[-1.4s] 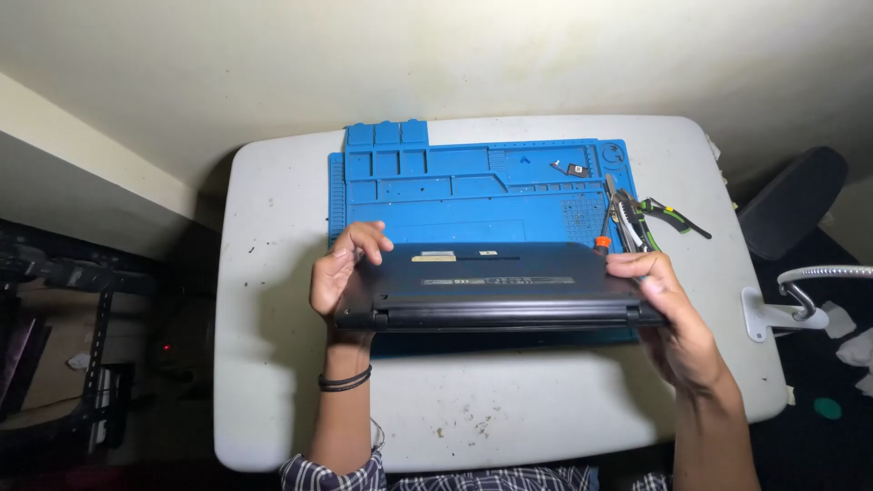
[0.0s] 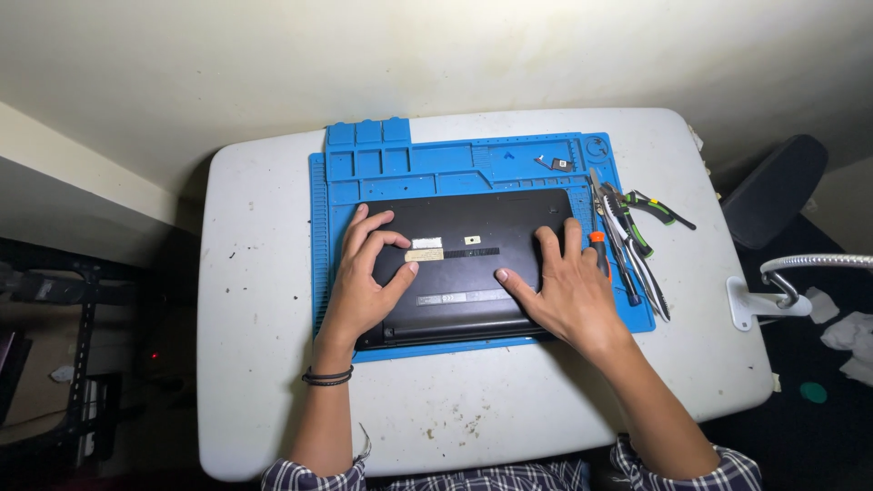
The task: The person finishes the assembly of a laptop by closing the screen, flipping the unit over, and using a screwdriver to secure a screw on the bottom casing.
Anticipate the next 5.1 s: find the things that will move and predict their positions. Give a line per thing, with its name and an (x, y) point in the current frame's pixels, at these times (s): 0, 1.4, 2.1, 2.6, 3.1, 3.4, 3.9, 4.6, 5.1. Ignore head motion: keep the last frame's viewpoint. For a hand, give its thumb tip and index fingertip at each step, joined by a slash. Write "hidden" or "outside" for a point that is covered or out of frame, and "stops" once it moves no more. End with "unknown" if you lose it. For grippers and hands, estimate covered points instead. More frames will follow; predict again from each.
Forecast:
black precision screwdriver with blue cap: (617, 256) (593, 229) (596, 227) (578, 231) (533, 210) (465, 197) (389, 208) (416, 239) (416, 217)
left hand: (414, 267)/(407, 250) (598, 293)/(603, 261) (590, 269)/(585, 251) (564, 238)/(549, 227) (503, 230)/(505, 225) (463, 223)/(468, 223) (456, 235)/(461, 233) (448, 257)/(466, 239) (448, 241)/(457, 232)
right hand: (502, 271)/(542, 239) (617, 264)/(620, 252) (636, 274)/(629, 256) (617, 282)/(605, 261) (627, 234)/(578, 227) (586, 216)/(585, 210) (583, 215)/(585, 211) (515, 229)/(511, 230) (517, 243)/(523, 236)

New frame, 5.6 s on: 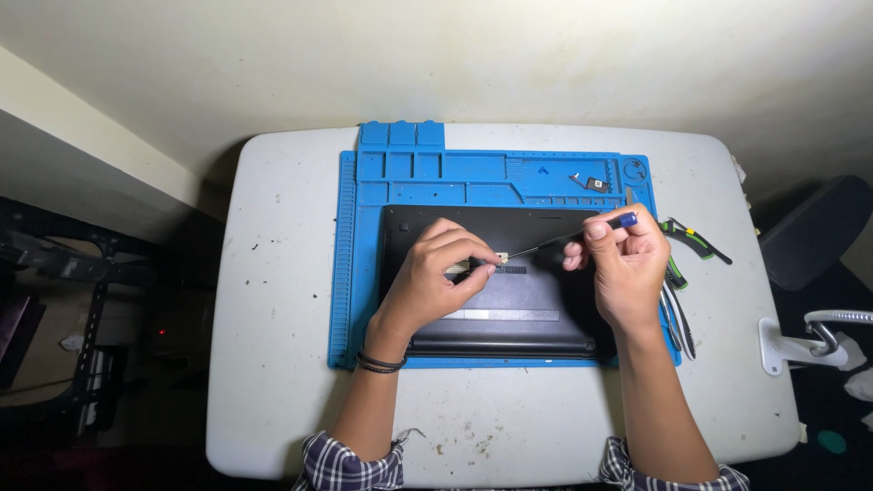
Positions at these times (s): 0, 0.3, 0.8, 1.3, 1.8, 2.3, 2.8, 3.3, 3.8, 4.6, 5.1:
black precision screwdriver with blue cap: (563, 239) (565, 239) (571, 239) (589, 237) (601, 237) (606, 241) (577, 264) (559, 248) (547, 224) stops
left hand: (495, 267)/(498, 266) (492, 265)/(495, 266) (504, 258)/(501, 260) (460, 223)/(468, 221) (476, 229)/(485, 222) (480, 231)/(490, 224) (478, 257)/(495, 253) (480, 259)/(494, 250) (484, 263)/(495, 256) stops
right hand: (592, 219)/(593, 226) (599, 214)/(596, 224) (601, 217)/(598, 228) (661, 221)/(644, 227) (681, 237)/(663, 239) (685, 241)/(671, 245) (622, 252)/(619, 266) (583, 240)/(587, 244) (553, 199)/(566, 176) (557, 193)/(556, 163) (552, 197)/(555, 178)

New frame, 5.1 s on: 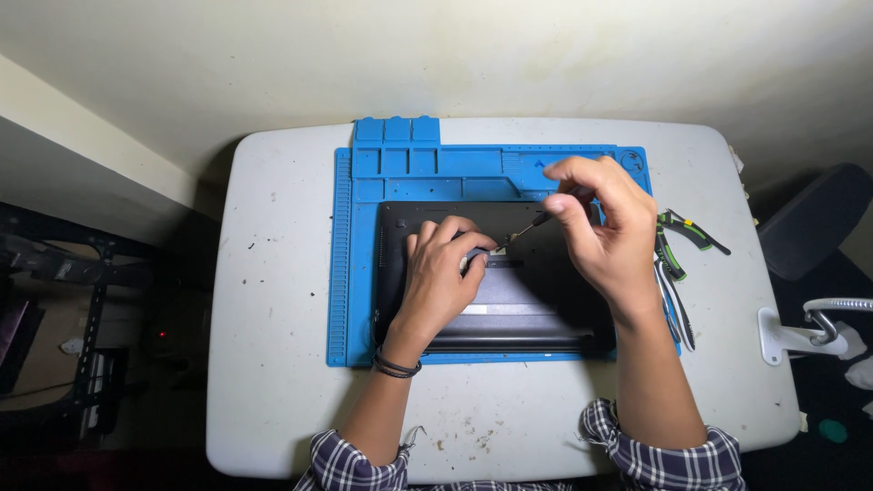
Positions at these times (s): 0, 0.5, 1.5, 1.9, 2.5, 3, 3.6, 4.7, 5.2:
black precision screwdriver with blue cap: (543, 217) (536, 214) (538, 210) (539, 214) (544, 214) (533, 220) (531, 217) (650, 236) (651, 233)
left hand: (482, 259)/(491, 252) (481, 260)/(490, 251) (483, 262)/(491, 250) (483, 263)/(491, 251) (484, 265)/(491, 251) (484, 266)/(490, 252) (485, 265)/(491, 252) (531, 249)/(536, 253) (525, 256)/(522, 244)
right hand: (547, 188)/(549, 170) (550, 190)/(538, 168) (561, 182)/(551, 158) (554, 189)/(548, 161) (547, 183)/(558, 172) (541, 209)/(529, 175) (531, 191)/(535, 175) (716, 207)/(727, 208) (735, 207)/(750, 209)

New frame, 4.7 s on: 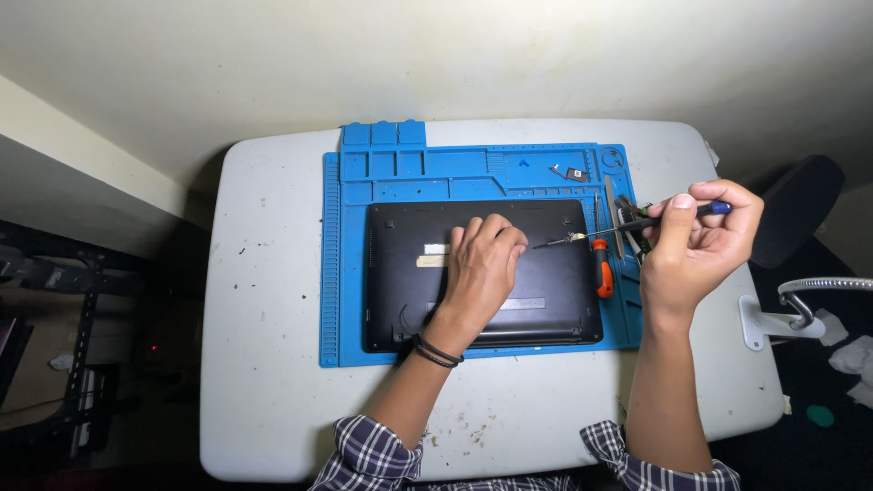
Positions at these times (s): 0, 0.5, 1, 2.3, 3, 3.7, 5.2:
black precision screwdriver with blue cap: (628, 226) (628, 223) (632, 232) (642, 181) (635, 193) (622, 203) (639, 174)
left hand: (517, 245)/(522, 248) (510, 250)/(506, 239) (512, 252)/(499, 240) (517, 269)/(508, 224) (509, 252)/(512, 218) (517, 248)/(515, 250) (530, 281)/(500, 211)
right hand: (687, 195)/(698, 196) (703, 193)/(718, 195) (715, 204)/(731, 206) (685, 151)/(691, 144) (702, 150)/(717, 146) (690, 157)/(705, 154) (679, 141)/(686, 125)

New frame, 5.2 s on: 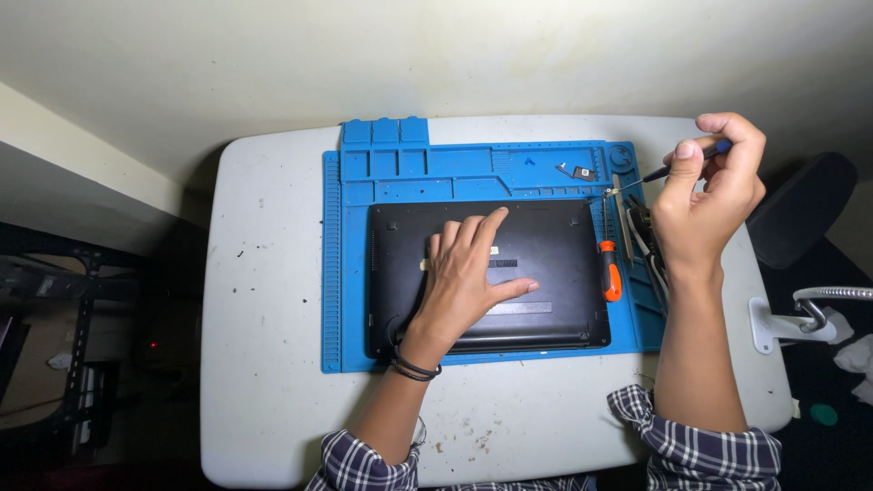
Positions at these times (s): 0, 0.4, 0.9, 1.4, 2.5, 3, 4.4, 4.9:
black precision screwdriver with blue cap: (652, 176) (638, 199) (638, 207) (662, 190) (651, 171) (637, 170) (641, 193) (645, 195)
left hand: (536, 285)/(505, 212) (523, 256)/(526, 222) (528, 257)/(530, 249) (532, 277)/(507, 204) (525, 269)/(512, 221) (524, 269)/(514, 224) (553, 234)/(555, 206) (552, 227)/(561, 217)
right hand: (695, 142)/(703, 125) (703, 146)/(718, 141) (711, 154)/(728, 147) (727, 150)/(747, 140) (688, 131)/(697, 118) (661, 137)/(663, 123) (692, 162)/(706, 153) (709, 161)/(731, 152)

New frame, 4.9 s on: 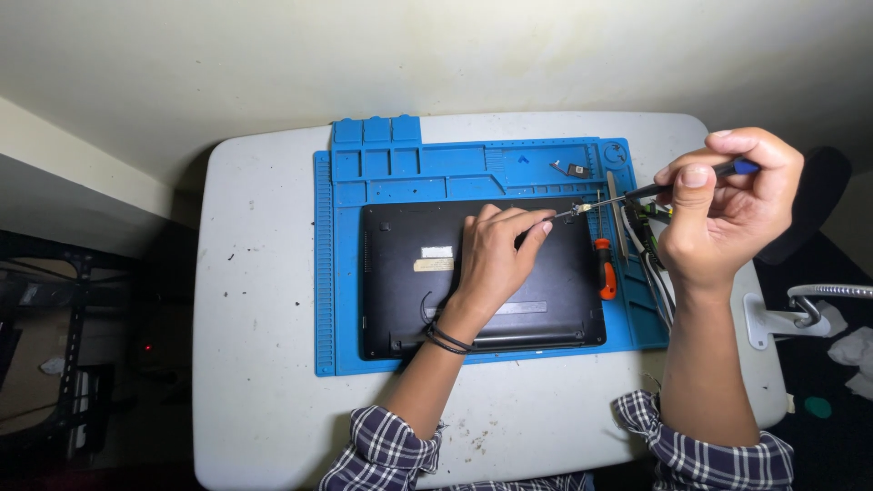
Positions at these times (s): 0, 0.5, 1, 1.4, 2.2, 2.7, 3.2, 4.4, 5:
black precision screwdriver with blue cap: (637, 194) (655, 181) (641, 166) (637, 164) (626, 153) (624, 159) (629, 151) (603, 167) (615, 153)
left hand: (546, 226)/(554, 215) (556, 241)/(534, 186) (552, 243)/(542, 201) (551, 242)/(542, 202) (500, 247)/(497, 228) stops
right hand: (702, 159)/(723, 149) (715, 142)/(737, 133) (673, 129)/(683, 114) (667, 126)/(676, 112) (659, 111)/(648, 83) (641, 116)/(644, 109) (665, 98)/(646, 99) (620, 106)/(624, 84) (637, 125)/(647, 88)

